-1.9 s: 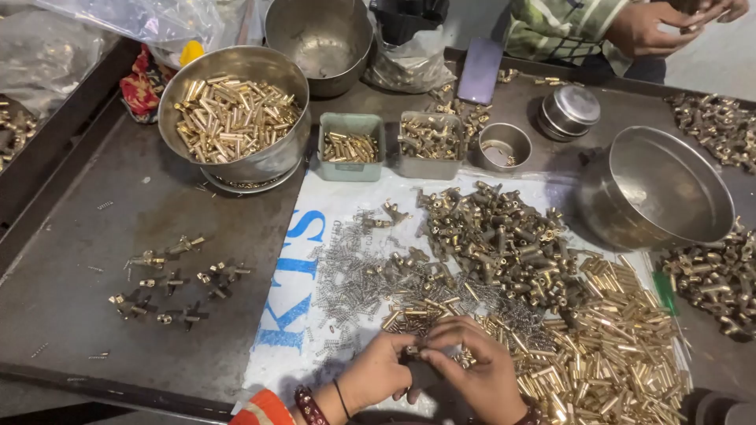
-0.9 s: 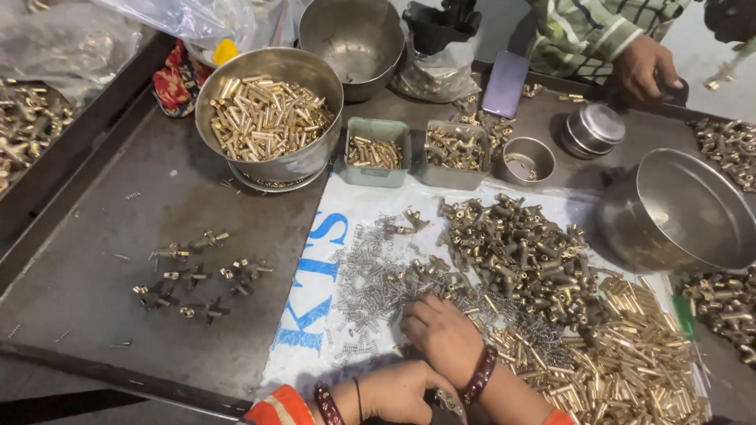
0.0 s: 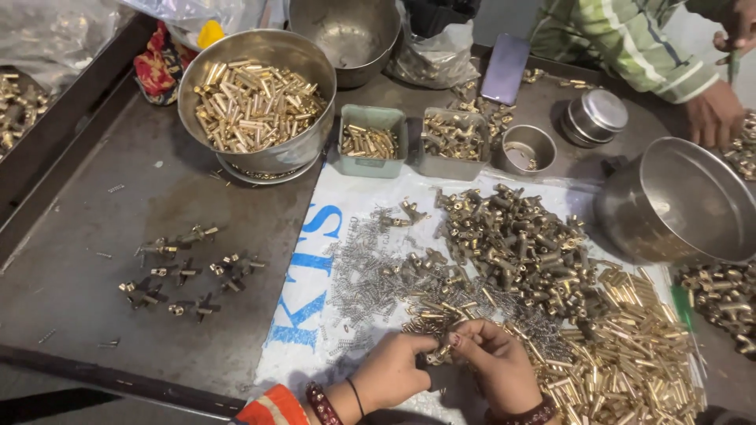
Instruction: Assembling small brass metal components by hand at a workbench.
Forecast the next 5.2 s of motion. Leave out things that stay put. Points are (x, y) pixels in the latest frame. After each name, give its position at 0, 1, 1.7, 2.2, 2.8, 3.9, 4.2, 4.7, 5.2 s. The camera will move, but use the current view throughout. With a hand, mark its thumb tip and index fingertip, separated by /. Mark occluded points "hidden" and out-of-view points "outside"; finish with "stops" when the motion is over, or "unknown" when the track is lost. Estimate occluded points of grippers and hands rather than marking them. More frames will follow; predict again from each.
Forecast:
dark flat pad: (435, 373) (415, 329) (422, 332) (419, 335) (438, 365) (437, 366) (438, 361) (435, 380) (436, 374)
brass valve fitting: (439, 353) (419, 357) (418, 364) hidden hidden hidden hidden hidden hidden
left hand: (438, 374)/(436, 360) (422, 321)/(431, 360) (426, 335)/(435, 352) (422, 336)/(414, 361) (430, 366)/(443, 346) (439, 369)/(452, 359) (426, 365)/(441, 346) (431, 380)/(434, 368) (440, 376)/(457, 363)
right hand: (458, 340)/(456, 335) (466, 381)/(460, 365) (441, 362)/(445, 351) (573, 317)/(575, 302) (509, 335)/(509, 320) (469, 362)/(460, 350) (471, 351)/(464, 339) (452, 367)/(450, 352) (495, 359)/(490, 336)

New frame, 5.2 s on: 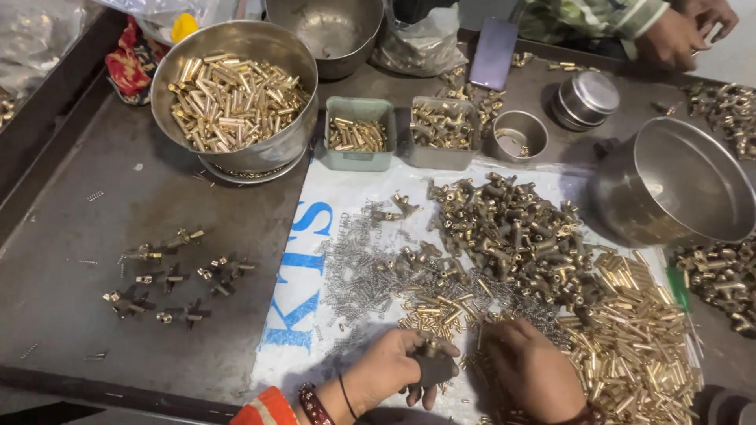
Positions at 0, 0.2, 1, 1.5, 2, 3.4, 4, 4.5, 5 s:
dark flat pad: (433, 368) (433, 363) (432, 364) (431, 369) (463, 393) (425, 328) (439, 354) (441, 356) (435, 350)
brass valve fitting: hidden hidden hidden (431, 353) (465, 375) (428, 358) hidden hidden hidden
left hand: (437, 370)/(454, 356) (434, 367)/(455, 350) (431, 367)/(449, 357) (432, 372)/(439, 349) (448, 397)/(472, 370) (429, 322)/(444, 344) (445, 352)/(455, 362) (447, 358)/(453, 350) (428, 350)/(427, 335)
right hand: (492, 350)/(486, 327) (479, 355)/(486, 334) (506, 333)/(507, 318) (518, 324)/(519, 310) (488, 365)/(486, 358) (459, 360)/(461, 347) (519, 282)/(523, 277) (538, 299)/(542, 285) (439, 378)/(439, 363)

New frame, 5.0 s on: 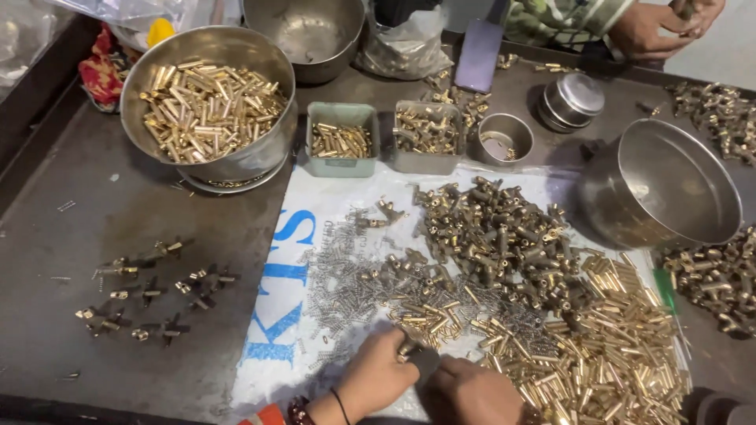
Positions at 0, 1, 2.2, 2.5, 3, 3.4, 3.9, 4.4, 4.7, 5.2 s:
dark flat pad: (423, 360) (441, 391) (440, 392) (434, 390) (436, 392) (420, 361) (413, 341) (410, 336) (416, 342) (269, 271)
brass valve fitting: (406, 348) (431, 369) (438, 372) (429, 370) (431, 370) (405, 388) (407, 369) (403, 373) hidden hidden
left hand: (416, 361)/(415, 345) (444, 394)/(446, 373) (442, 390)/(450, 380) (437, 387)/(442, 375) (440, 388)/(449, 378) (431, 359)/(443, 371) (420, 338)/(433, 356) (408, 341)/(423, 343) (414, 346)/(425, 357) (264, 293)/(273, 276)
right hand: (429, 388)/(429, 373) (455, 370)/(449, 361) (457, 361)/(456, 359) (447, 371)/(451, 364) (451, 367)/(454, 359) (485, 352)/(481, 339) (461, 364)/(460, 346) (433, 374)/(433, 357) (432, 371)/(438, 360) (560, 324)/(568, 314)

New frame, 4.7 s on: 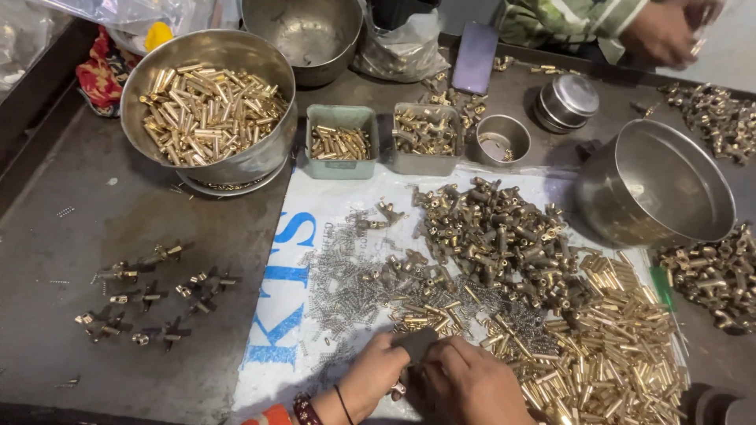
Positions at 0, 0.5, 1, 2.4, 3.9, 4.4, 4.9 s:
dark flat pad: (417, 342) (269, 273) (420, 339) (457, 380) (451, 368) (448, 379) (445, 374)
brass valve fitting: hidden hidden hidden (456, 367) (448, 350) (448, 360) (440, 354)
left hand: (415, 347)/(425, 357) (264, 295)/(273, 278) (425, 336)/(442, 331) (450, 391)/(465, 360) (449, 373)/(460, 347) (450, 381)/(453, 363) (447, 376)/(452, 360)
right hand: (433, 371)/(439, 360) (559, 322)/(567, 312) (560, 315)/(567, 301) (483, 356)/(484, 349) unknown

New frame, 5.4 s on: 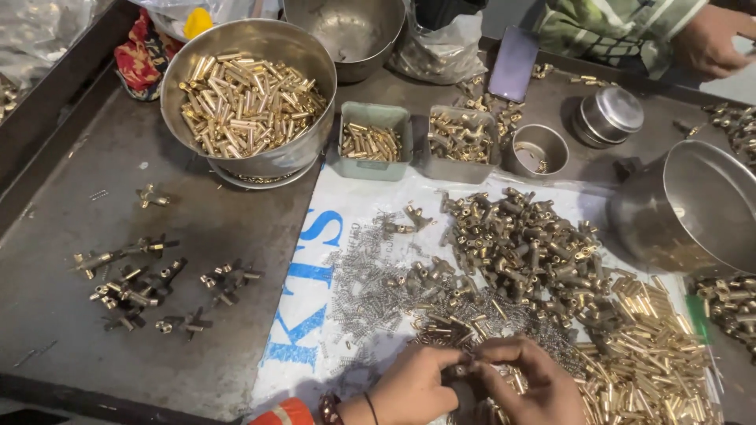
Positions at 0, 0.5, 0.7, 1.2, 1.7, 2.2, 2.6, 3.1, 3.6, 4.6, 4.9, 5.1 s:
dark flat pad: (463, 391) (449, 351) (446, 345) (440, 335) (445, 344) (336, 291) (138, 277) (295, 334) (466, 396) (468, 397) (469, 413) (470, 412)
brass valve fitting: (461, 369) (451, 369) (447, 368) (448, 358) (443, 376) hidden hidden hidden hidden hidden hidden hidden
brass valve fitting: hidden hidden hidden hidden hidden hidden hidden hidden (462, 373) (473, 379) (480, 407) (473, 396)
left hand: (463, 394)/(471, 378) (462, 356)/(467, 378) (454, 341)/(465, 368) (442, 337)/(456, 357) (442, 348)/(453, 361) (332, 312)/(335, 285) (139, 292)/(133, 260) (156, 279)/(143, 258) (451, 397)/(458, 368) (480, 404)/(479, 385) (461, 423)/(478, 401) (464, 418)/(479, 403)
right hand: (488, 372)/(485, 359) (497, 369)/(496, 351) (480, 374)/(478, 357) (481, 362)/(480, 346) (460, 376)/(463, 365) (495, 376)/(496, 370) (497, 384)/(498, 380) (570, 376)/(570, 367) (503, 370)/(506, 352) (492, 377)/(484, 367) (467, 335)/(466, 318) (465, 332)/(468, 318)

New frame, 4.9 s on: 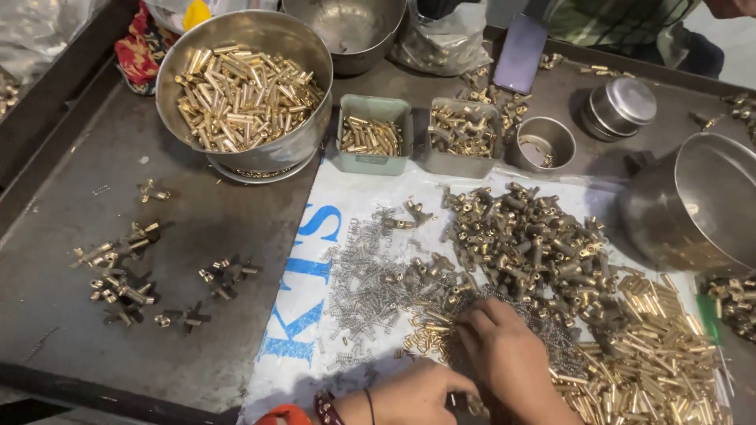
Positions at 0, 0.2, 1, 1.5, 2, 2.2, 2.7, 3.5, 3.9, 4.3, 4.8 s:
dark flat pad: (463, 410) (463, 409) (460, 387) (459, 402) (442, 349) (430, 330) (439, 339) (443, 349) (443, 350) (457, 379) (463, 402)
brass valve fitting: (475, 404) (467, 393) (461, 366) (464, 379) (443, 373) (436, 361) (443, 372) hidden hidden hidden hidden
brass valve fitting: hidden hidden hidden hidden hidden hidden hidden hidden hidden (455, 359) (463, 380)
left hand: (454, 420)/(473, 398) (458, 415)/(473, 400) (464, 386)/(472, 373) (473, 408)/(477, 400) (454, 346)/(460, 371) (441, 322)/(453, 373) (446, 337)/(454, 359) (448, 352)/(449, 376) (442, 352)/(456, 343) (457, 379)/(472, 361) (471, 402)/(474, 388)
right hand: (462, 332)/(461, 315) (460, 329)/(464, 315) (492, 360)/(487, 347) (484, 377)/(480, 367) (489, 367)/(487, 349) (480, 363)/(479, 344) (469, 380)/(465, 362) (557, 320)/(560, 300) (508, 366)/(507, 340) (489, 361)/(492, 339) (483, 386)/(486, 375)

